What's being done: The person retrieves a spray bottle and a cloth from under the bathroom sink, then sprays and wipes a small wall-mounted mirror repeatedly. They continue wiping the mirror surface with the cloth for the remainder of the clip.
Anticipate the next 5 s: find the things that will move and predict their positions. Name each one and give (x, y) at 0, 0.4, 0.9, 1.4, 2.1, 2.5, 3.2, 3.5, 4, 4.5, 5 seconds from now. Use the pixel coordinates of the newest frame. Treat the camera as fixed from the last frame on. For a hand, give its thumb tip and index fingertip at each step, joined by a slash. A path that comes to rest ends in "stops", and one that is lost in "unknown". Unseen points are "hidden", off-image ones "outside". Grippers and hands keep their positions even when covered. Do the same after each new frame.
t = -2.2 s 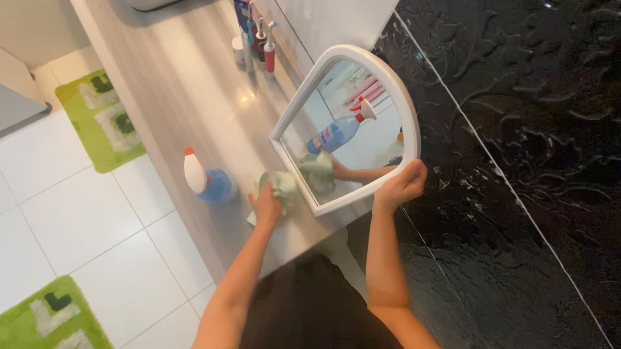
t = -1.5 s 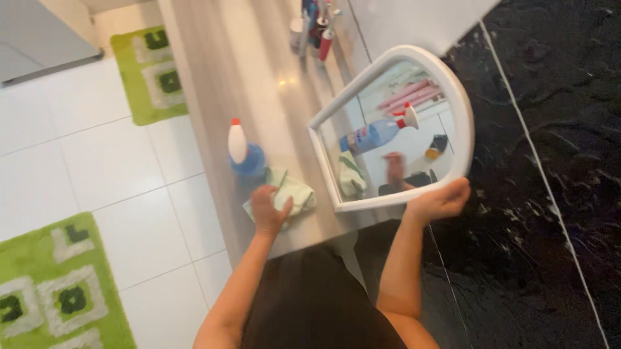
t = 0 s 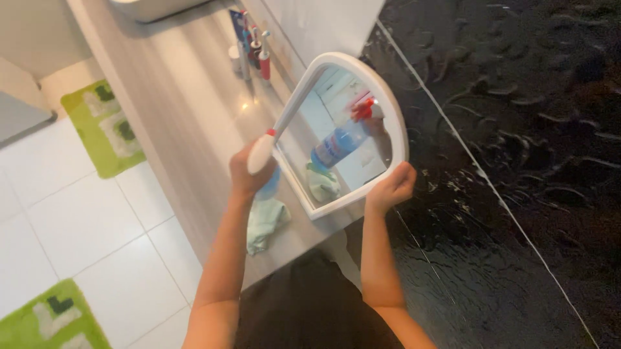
blue spray bottle: (264, 170) (216, 174) stops
light green cloth: (267, 223) (267, 223) (252, 222) (346, 180) (357, 158) (343, 168) (359, 152) (341, 138) (357, 120) (358, 135) (355, 159)
left hand: (269, 159)/(267, 140) (219, 159)/(189, 143) (271, 233)/(267, 215) (346, 200)/(354, 190) (366, 189)/(376, 163) (349, 188)/(352, 168) (370, 183)/(379, 160) (348, 154)/(350, 135) (370, 133)/(365, 102) (372, 153)/(372, 127) (361, 182)/(375, 168)

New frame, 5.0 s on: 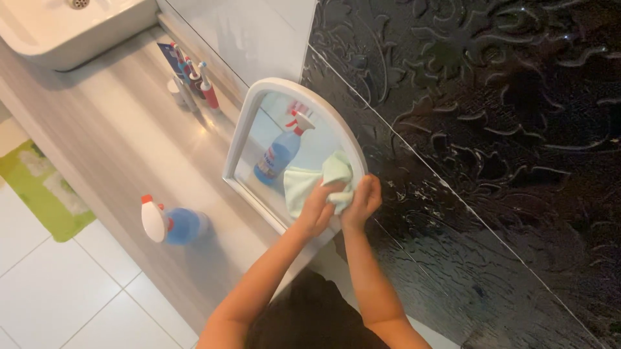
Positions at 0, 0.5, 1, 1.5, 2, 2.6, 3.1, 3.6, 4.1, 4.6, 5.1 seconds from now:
light green cloth: (318, 186) (313, 192) (319, 174) (319, 166) (313, 155) (303, 142) (277, 132) (269, 153) (266, 150) (255, 185) (269, 213)
left hand: (331, 203)/(342, 186) (328, 219)/(339, 194) (342, 192)/(340, 167) (345, 176)/(339, 148) (338, 160)/(327, 130) (322, 137)/(309, 109) (280, 130)/(265, 108) (273, 151)/(255, 137) (271, 153)/(257, 134) (252, 179)/(238, 168) (266, 212)/(258, 202)

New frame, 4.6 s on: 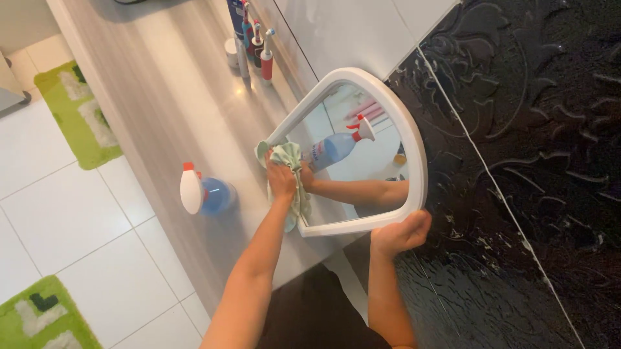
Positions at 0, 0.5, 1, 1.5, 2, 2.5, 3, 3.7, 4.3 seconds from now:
light green cloth: (286, 173) (292, 203) (290, 221) (267, 257) (251, 260) (348, 186) (321, 198) (297, 178) (331, 153)
white-framed arched mirror: (346, 155) (348, 156) (340, 168) (349, 194) (348, 190) (344, 165) (345, 157) (348, 162) (343, 164)
left hand: (284, 165)/(272, 151) (289, 202)/(283, 189) (290, 230)/(288, 220) (254, 264)/(257, 266) (259, 251)/(249, 238) (368, 213)/(381, 205) (346, 206)/(337, 181) (292, 181)/(276, 152) (328, 177)/(324, 150)
right hand: (422, 209)/(409, 211) (420, 209)/(409, 212) (417, 209)/(411, 207) (429, 238)/(408, 228) (423, 235)/(412, 232) (415, 210)/(403, 210) (414, 206)/(402, 205) (417, 209)/(406, 212) (412, 208)/(402, 208)

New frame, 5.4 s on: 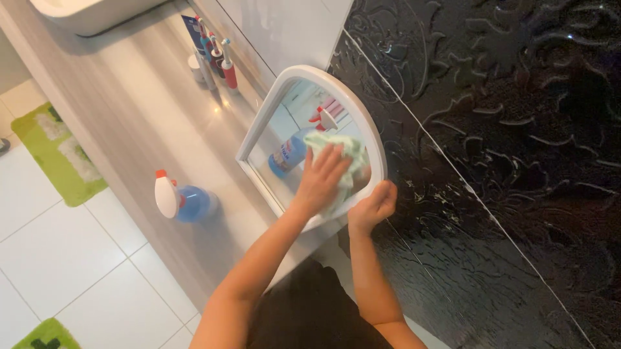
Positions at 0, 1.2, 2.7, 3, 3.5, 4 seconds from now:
light green cloth: (335, 167) (291, 139) (264, 191) (289, 231) (324, 226) (314, 223)
left hand: (338, 174)/(351, 157) (300, 144)/(288, 118) (267, 189)/(252, 173) (293, 236)/(286, 219) (324, 225)/(320, 206) (315, 229)/(315, 213)

